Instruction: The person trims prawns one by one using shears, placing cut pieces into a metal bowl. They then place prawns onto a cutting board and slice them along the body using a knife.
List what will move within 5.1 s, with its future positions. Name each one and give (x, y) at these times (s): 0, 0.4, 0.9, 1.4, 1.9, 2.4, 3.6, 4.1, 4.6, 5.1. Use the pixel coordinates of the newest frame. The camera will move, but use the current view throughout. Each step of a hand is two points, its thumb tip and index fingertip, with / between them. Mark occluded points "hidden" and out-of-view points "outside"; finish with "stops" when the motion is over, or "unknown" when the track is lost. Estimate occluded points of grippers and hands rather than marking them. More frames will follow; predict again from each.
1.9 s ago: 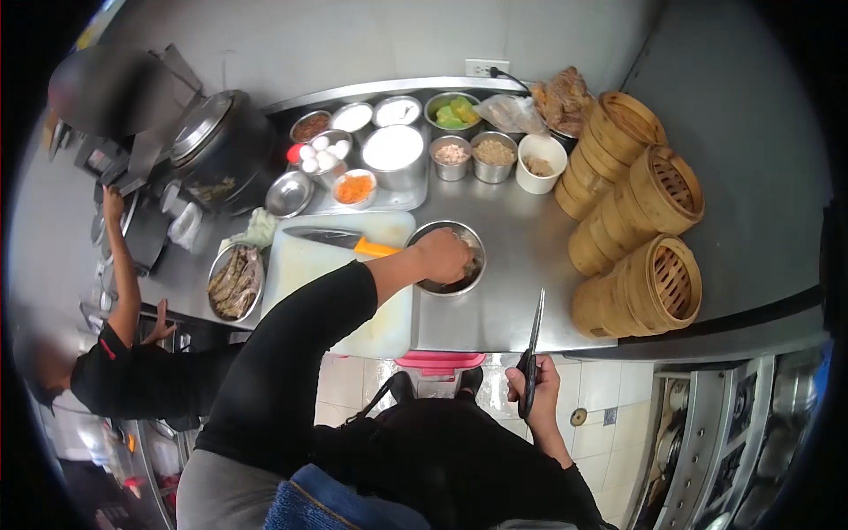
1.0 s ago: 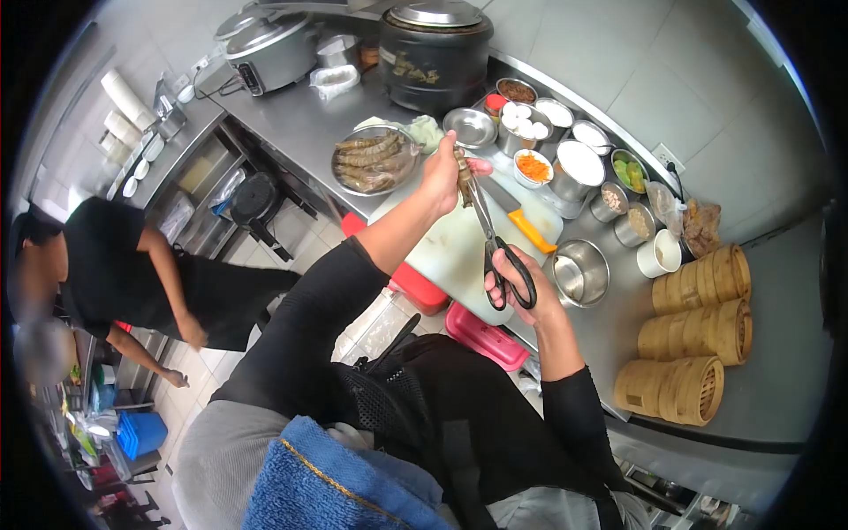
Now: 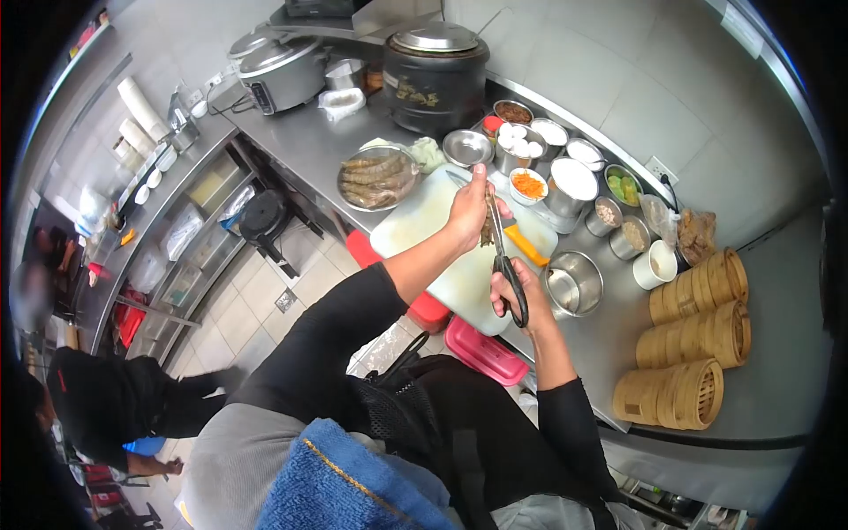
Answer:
black-handled kitchen shears: (501, 258) (505, 261) (511, 263) (517, 271) (526, 274) (534, 319) (608, 390) (590, 370) (506, 289) (493, 283)
raw prawn: (488, 219) (491, 225) (503, 222) (512, 226) (517, 243) (400, 168) hidden hidden hidden hidden
raw prawn: hidden (562, 289) (562, 289) (562, 289) hidden hidden (564, 303) (573, 274) (481, 223) (483, 234)
left hand: (474, 162)/(491, 191) (482, 172)/(498, 204) (494, 182)/(511, 216) (514, 205)/(534, 215) (518, 228)/(528, 235) (412, 181)/(411, 167) (560, 302)/(561, 305) (568, 268)/(576, 262) (478, 189)/(487, 210) (481, 192)/(492, 211)
right hand: (490, 270)/(500, 277) (495, 274)/(504, 282) (503, 276)/(502, 287) (508, 282)/(509, 291) (516, 277)/(511, 288) (529, 328)/(523, 339) (589, 393)/(594, 396) (568, 377)/(581, 376) (500, 301)/(501, 303) (491, 297)/(491, 303)

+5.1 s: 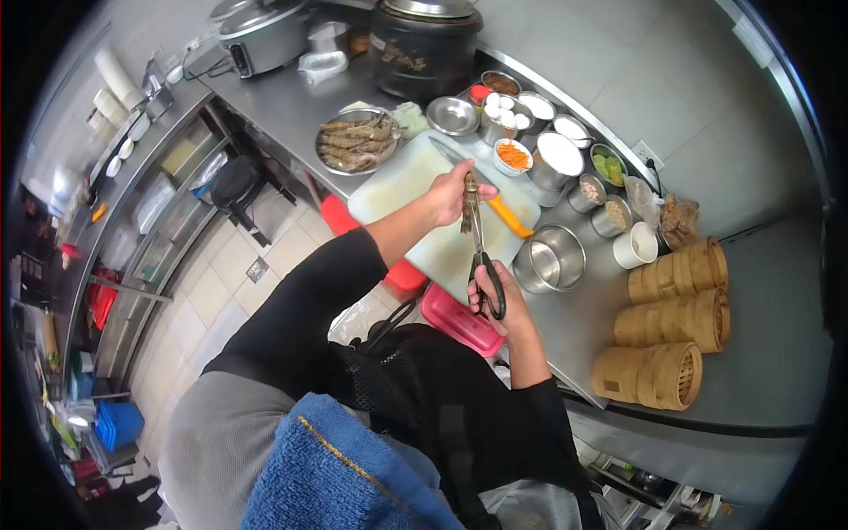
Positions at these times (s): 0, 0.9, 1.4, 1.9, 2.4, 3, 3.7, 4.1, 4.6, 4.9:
black-handled kitchen shears: (480, 252) (497, 247) (495, 246) (497, 245) (502, 241) (499, 247) (491, 260) (484, 289) (534, 365) (534, 414)
raw prawn: (469, 201) (491, 203) (493, 206) (494, 200) (501, 194) (500, 195) (376, 116) hidden hidden hidden
left hand: (469, 158)/(479, 179) (479, 153)/(494, 182) (481, 159)/(493, 193) (482, 164)/(502, 193) (490, 175)/(511, 195) (486, 184)/(504, 187) (404, 114)/(391, 124) (373, 126)/(362, 122) (527, 243)/(518, 239) (502, 261)/(504, 246)
right hand: (477, 266)/(477, 272) (486, 261)/(492, 266) (483, 259)/(488, 268) (486, 256)/(488, 265) (492, 251)/(493, 264) (500, 254)/(484, 267) (492, 268)/(477, 277) (479, 298)/(470, 306) (518, 370)/(531, 366) (515, 421)/(531, 415)

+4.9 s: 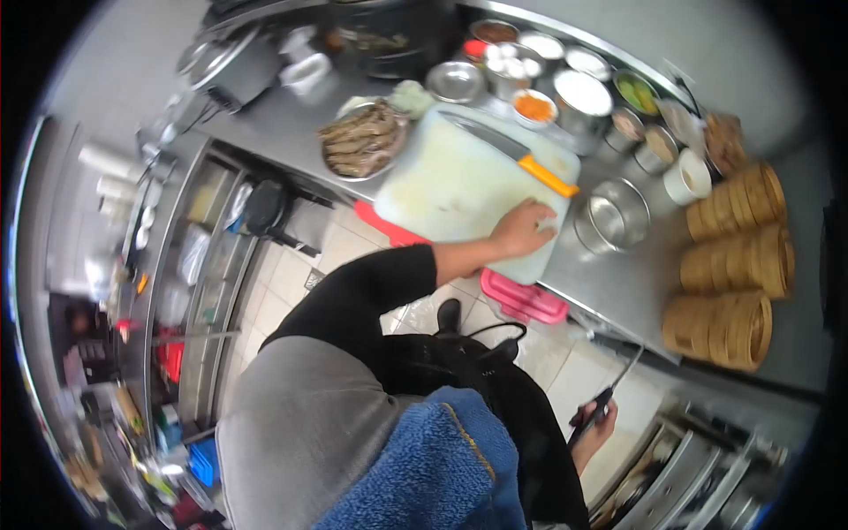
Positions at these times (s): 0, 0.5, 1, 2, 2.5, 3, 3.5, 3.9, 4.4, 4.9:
black-handled kitchen shears: (607, 394) (602, 337) (624, 290) stops
chef's knife with orange handle: (514, 151) (514, 151) (514, 151) (557, 272) (541, 304) (536, 286) (517, 298) (514, 309) (529, 326) (521, 307)
raw prawn: hidden hidden (365, 135) (487, 187) (512, 199) (506, 194) (498, 194) (495, 194) (485, 197) (481, 199)
left hand: (551, 233)/(549, 215) (332, 236)/(320, 224) (379, 138)/(381, 127) (467, 208)/(479, 191) (498, 216)/(508, 203) (495, 217)/(506, 207) (490, 218)/(496, 201) (488, 216)/(497, 194) (489, 213)/(492, 200) (482, 203)/(489, 184)
right hand: (588, 403)/(605, 392) (598, 360)/(610, 343) (618, 308)/(629, 304) (562, 298)/(558, 292) (556, 316)/(551, 313) (547, 294)/(544, 281) (521, 308)/(527, 298) (516, 318)/(523, 305) (536, 342)/(538, 328) (533, 318)/(534, 307)

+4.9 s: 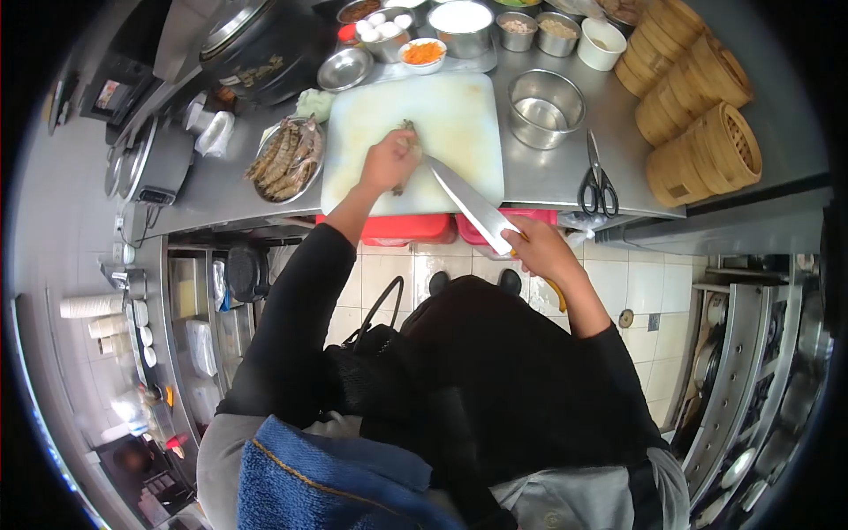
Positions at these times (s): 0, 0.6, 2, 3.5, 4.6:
chef's knife with orange handle: (500, 232) (508, 244) (516, 234) (348, 96) (288, 217)
raw prawn: (411, 154) (516, 83) (540, 114) stops
pale green cloth: (267, 135) (267, 135) (267, 135) (271, 127) (234, 130)
left hand: (412, 156)/(411, 137) (511, 89)/(514, 73) (402, 106)/(396, 95) (269, 135)/(276, 123) (237, 126)/(239, 116)
right hand: (509, 232)/(506, 223) (526, 254)/(521, 244) (532, 240)/(526, 232) (398, 111)/(418, 108) (307, 231)/(331, 230)

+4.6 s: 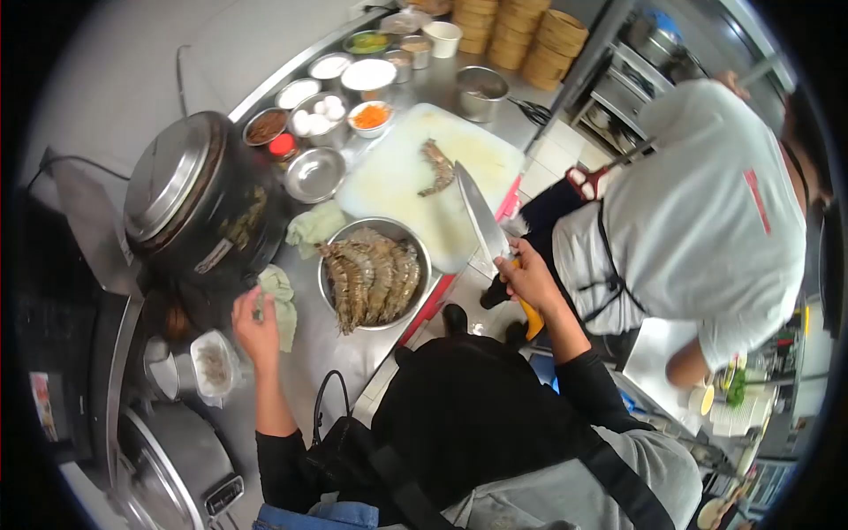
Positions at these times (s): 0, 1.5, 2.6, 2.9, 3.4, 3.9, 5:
chef's knife with orange handle: (497, 249) (534, 200) (548, 223) (548, 221) (543, 214) (543, 229) (540, 211)
raw prawn: (440, 168) (458, 152) (457, 163) (461, 163) (460, 164) (456, 165) (445, 172)
left hand: (269, 301)/(258, 291) (460, 175)/(454, 166) (465, 175)/(450, 158) (470, 187)/(455, 175) (464, 189)/(460, 186) (463, 190)/(457, 185) (442, 179)/(433, 166)
right hand: (498, 261)/(502, 246) (538, 200)/(527, 184) (557, 230)/(546, 206) (558, 228)/(546, 206) (548, 218)/(537, 196) (548, 236)/(537, 213) (549, 216)/(534, 199)

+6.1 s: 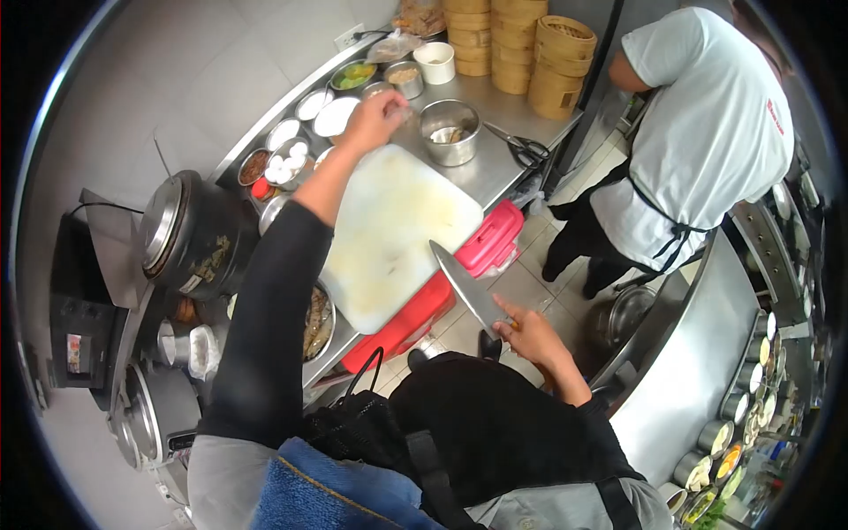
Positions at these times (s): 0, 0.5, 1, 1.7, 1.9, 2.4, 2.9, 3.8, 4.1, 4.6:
chef's knife with orange handle: (493, 318) (554, 222) (483, 283) (273, 419) (256, 407) (235, 376) (237, 399) hidden hidden hidden
raw prawn: (405, 119) (465, 128) hidden hidden hidden hidden hidden hidden hidden hidden
left hand: (400, 117)/(404, 105) (469, 175)/(485, 158) (311, 348)/(299, 325) (349, 513)/(333, 509) (318, 499)/(302, 493) (222, 447)/(207, 437) (297, 440)/(296, 427) (445, 513)/(453, 506) (491, 491)/(494, 482) (542, 497)/(540, 488)
right hand: (499, 327)/(498, 299) (539, 231)/(547, 223) (491, 290)/(491, 269) (291, 422)/(288, 410) (274, 404)/(255, 394) (253, 388)/(244, 381) (427, 494)/(432, 492) outside outside outside

